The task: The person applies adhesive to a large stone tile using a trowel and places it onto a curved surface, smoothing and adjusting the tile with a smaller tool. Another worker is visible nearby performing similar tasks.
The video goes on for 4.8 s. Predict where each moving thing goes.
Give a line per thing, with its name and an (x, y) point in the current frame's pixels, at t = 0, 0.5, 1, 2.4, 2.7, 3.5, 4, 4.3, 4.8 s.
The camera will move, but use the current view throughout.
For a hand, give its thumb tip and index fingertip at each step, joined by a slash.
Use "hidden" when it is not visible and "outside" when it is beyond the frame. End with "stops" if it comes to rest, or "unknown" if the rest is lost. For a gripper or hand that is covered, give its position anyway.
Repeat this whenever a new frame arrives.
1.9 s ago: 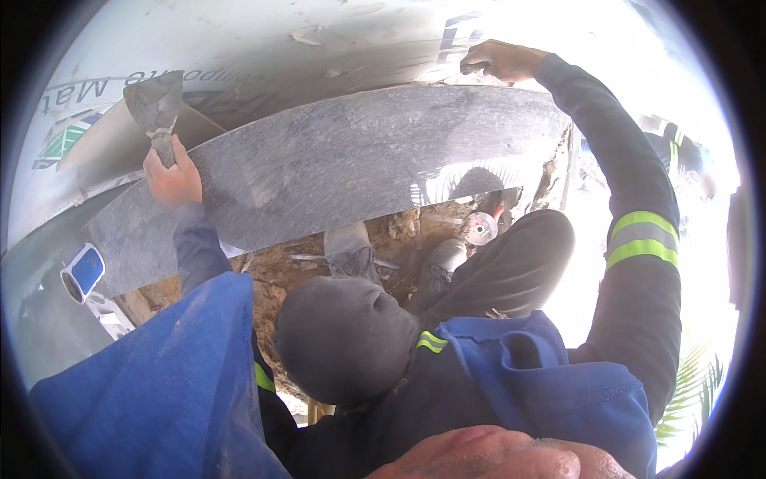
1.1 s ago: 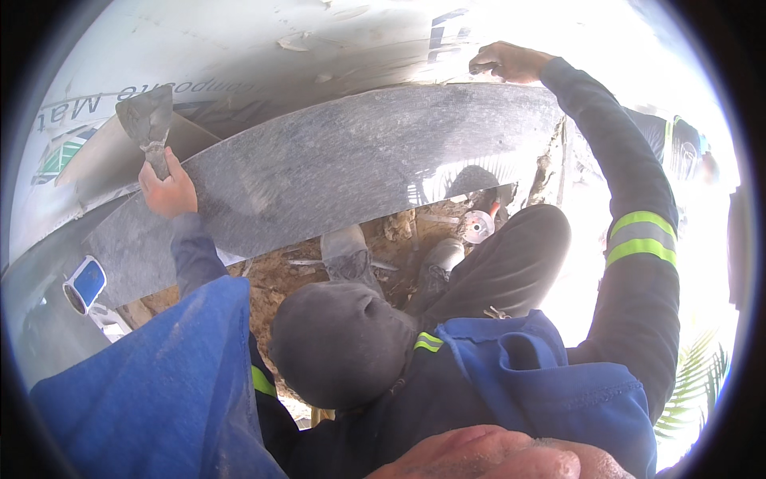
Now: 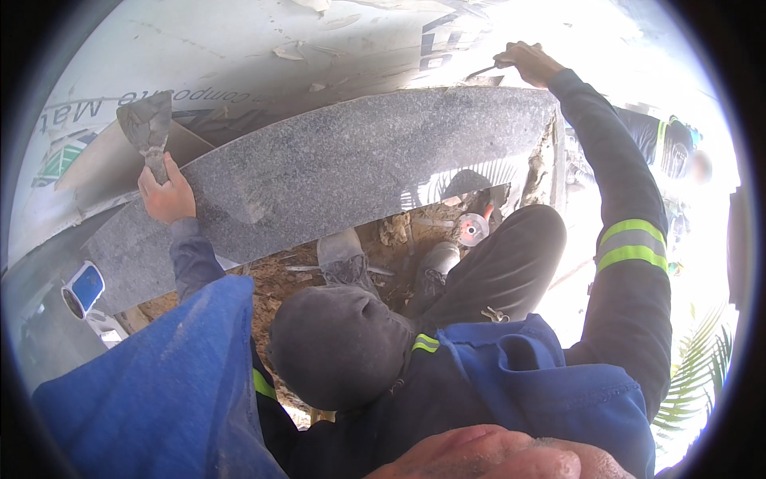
wide metal putty knife: (148, 137) (148, 138) (153, 132) (167, 122) (425, 39) (620, 100) (635, 149) (626, 151) (635, 150)
narrow metal putty knife: (492, 68) (497, 101) (500, 112) (497, 133) (599, 117) (610, 152) (616, 179) (612, 176) (616, 219)
left hand: (167, 153)/(149, 164) (168, 153)/(151, 164) (171, 149)/(153, 160) (181, 143)/(162, 149) (400, 92)/(368, 53) (598, 155)/(581, 94) (620, 185)/(588, 163) (615, 187)/(583, 161) (613, 160)/(581, 173)
right hand: (522, 63)/(500, 59) (512, 118)/(512, 117) (514, 123)/(508, 112) (512, 164)/(506, 137) (599, 156)/(595, 133) (603, 180)/(616, 153) (607, 217)/(610, 182) (610, 218)/(600, 176) (629, 242)/(597, 240)

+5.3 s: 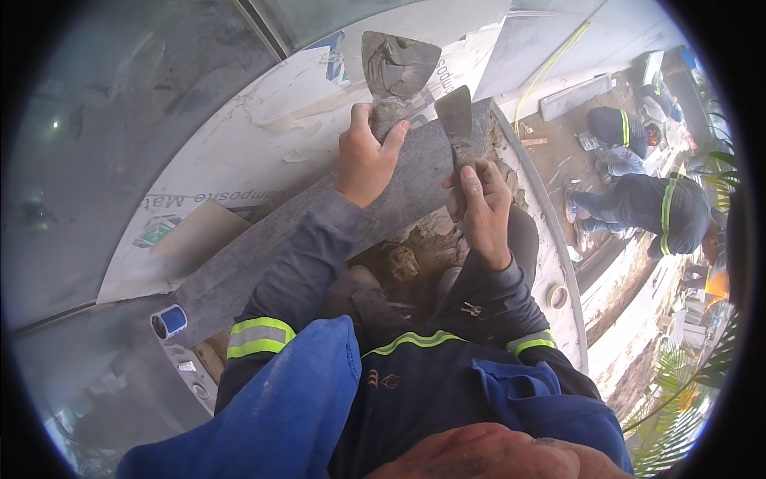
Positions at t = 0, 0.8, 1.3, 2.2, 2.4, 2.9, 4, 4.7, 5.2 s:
wide metal putty knife: (393, 86) (409, 76) (379, 87) (379, 88) (364, 76) (373, 82) (358, 71) (309, 71) (333, 130)
narrow metal putty knife: (460, 138) (418, 128) (428, 107) (397, 111) (422, 117) (431, 86) (407, 130) (477, 74) (457, 81)
left hand: (403, 124)/(384, 114) (428, 152)/(407, 124) (399, 137)/(383, 120) (407, 144)/(397, 117) (392, 130)/(380, 108) (407, 139)/(389, 108) (396, 128)/(375, 100) (324, 119)/(306, 108) (305, 144)/(292, 126)
right hand: (467, 169)/(457, 165) (433, 157)/(411, 164) (447, 148)/(426, 138) (419, 138)/(402, 137) (444, 158)/(424, 150) (450, 114)/(426, 120) (429, 157)/(407, 169) (486, 115)/(483, 87) (471, 116)/(462, 71)

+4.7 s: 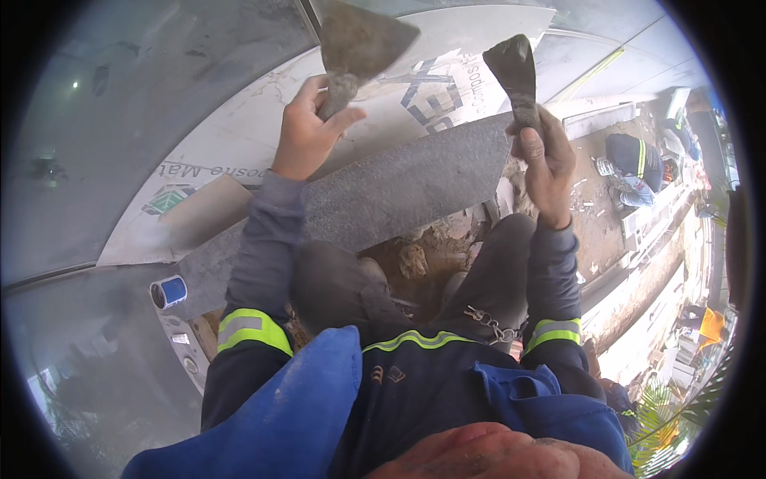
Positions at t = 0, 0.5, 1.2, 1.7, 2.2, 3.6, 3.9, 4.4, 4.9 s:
wide metal putty knife: (354, 57) (371, 120) (410, 135) (367, 111) (453, 127) (230, 266) (219, 281) (220, 288) (218, 295)
narrow metal putty knife: (519, 87) (502, 91) (467, 122) (514, 162) (483, 107) (506, 107) (492, 115) (428, 136) (378, 149)
left hand: (363, 107)/(345, 94) (340, 130)/(330, 109) (392, 174)/(371, 150) (380, 131)/(386, 136) (433, 144)/(437, 182) (247, 261)/(236, 273) (240, 272)/(231, 285) (234, 287)/(227, 301) (236, 290)/(229, 306)
right hand: (524, 129)/(523, 101) (510, 127)/(508, 82) (490, 155)/(480, 118) (517, 174)/(510, 146) (483, 151)/(486, 114) (519, 103)/(511, 102) (504, 111)/(501, 111) (439, 126)/(436, 127) (389, 144)/(385, 142)

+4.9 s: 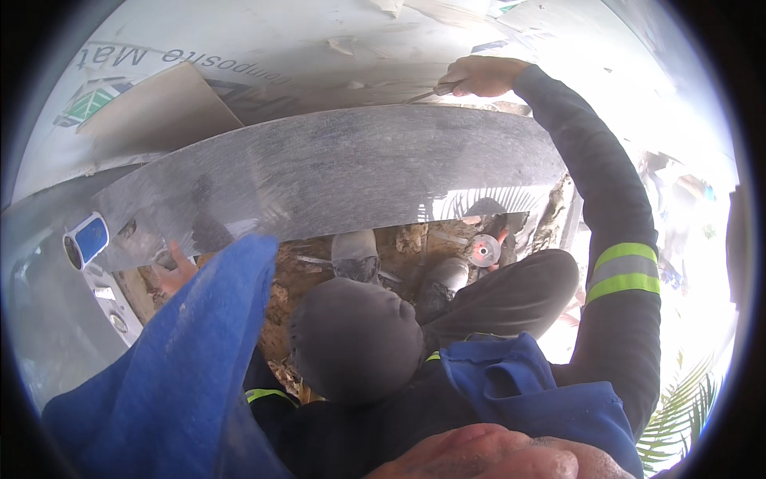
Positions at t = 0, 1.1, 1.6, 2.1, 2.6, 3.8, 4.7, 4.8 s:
wide metal putty knife: (148, 244) (170, 234) (173, 224) (171, 231) (187, 214) (144, 220) hidden hidden
narrow metal putty knife: (436, 91) (435, 99) (372, 136) (383, 140) (380, 138) (644, 127) hidden hidden
left hand: (173, 238)/(163, 256) (196, 233)/(193, 249) (199, 222)/(192, 234) (199, 227)/(196, 244) (215, 214)/(206, 228) (180, 250)/(174, 254) unknown
right hand: (457, 94)/(446, 85) (447, 121)/(445, 103) (385, 156)/(387, 139) (394, 168)/(394, 139) (381, 159)/(386, 141) (650, 184)/(646, 145) unknown

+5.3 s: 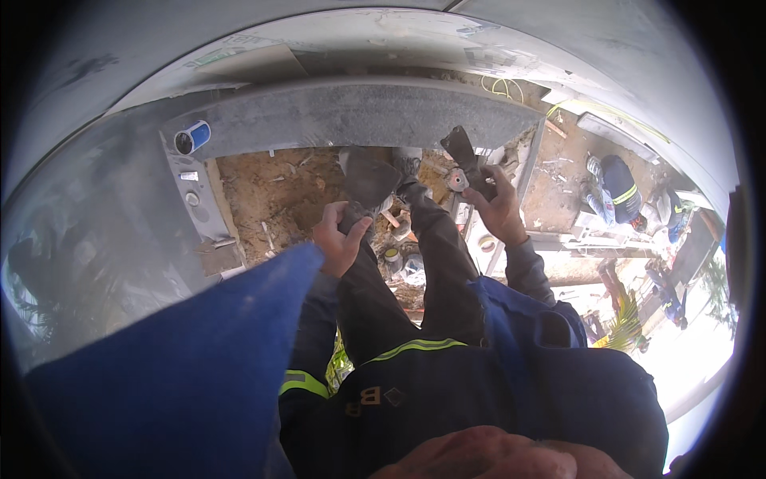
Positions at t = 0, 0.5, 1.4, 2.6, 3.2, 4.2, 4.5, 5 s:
wide metal putty knife: (365, 189) (395, 146) (313, 140) (318, 126) (298, 139) (319, 125) (323, 124) (305, 133)
narrow metal putty knife: (467, 160) (410, 118) (308, 117) (473, 92) (385, 78) (321, 90) (324, 94) (358, 82)
left hand: (360, 217)/(345, 200) (384, 191)/(393, 173) (296, 162)/(328, 150) (321, 133)/(329, 134) (304, 149)/(320, 150) (329, 138)/(315, 139) (332, 138)/(319, 137) (316, 143)/(303, 146)
right hand: (467, 190)/(475, 169) (414, 167)/(418, 128) (329, 124)/(321, 152) (481, 91)/(481, 90) (392, 76)/(393, 71) (339, 90)/(323, 83) (346, 87)/(324, 89) (369, 84)/(359, 78)

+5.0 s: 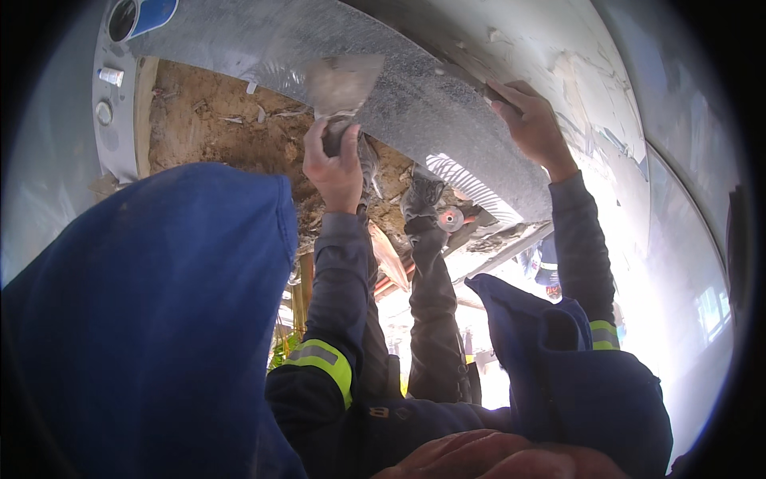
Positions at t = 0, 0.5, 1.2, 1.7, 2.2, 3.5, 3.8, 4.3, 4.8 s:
wide metal putty knife: (342, 98) (291, 95) (296, 96) (299, 95) (303, 94) (297, 94) stops
narrow metal putty knife: (480, 86) (440, 76) (449, 81) (450, 89) (454, 91) (403, 69) (425, 78) (508, 96) (415, 25)
left hand: (352, 126)/(327, 118) (318, 121)/(296, 117) (320, 120)/(298, 118) (324, 121)/(301, 118) (327, 120)/(304, 118) (320, 118)/(300, 119) stops
right hand: (496, 104)/(486, 82) (444, 88)/(446, 74) (448, 91)/(448, 81) (451, 102)/(453, 88) (449, 110)/(458, 94) (381, 91)/(394, 65) (421, 98)/(425, 74) (512, 85)/(508, 99) (441, 27)/(433, 34)

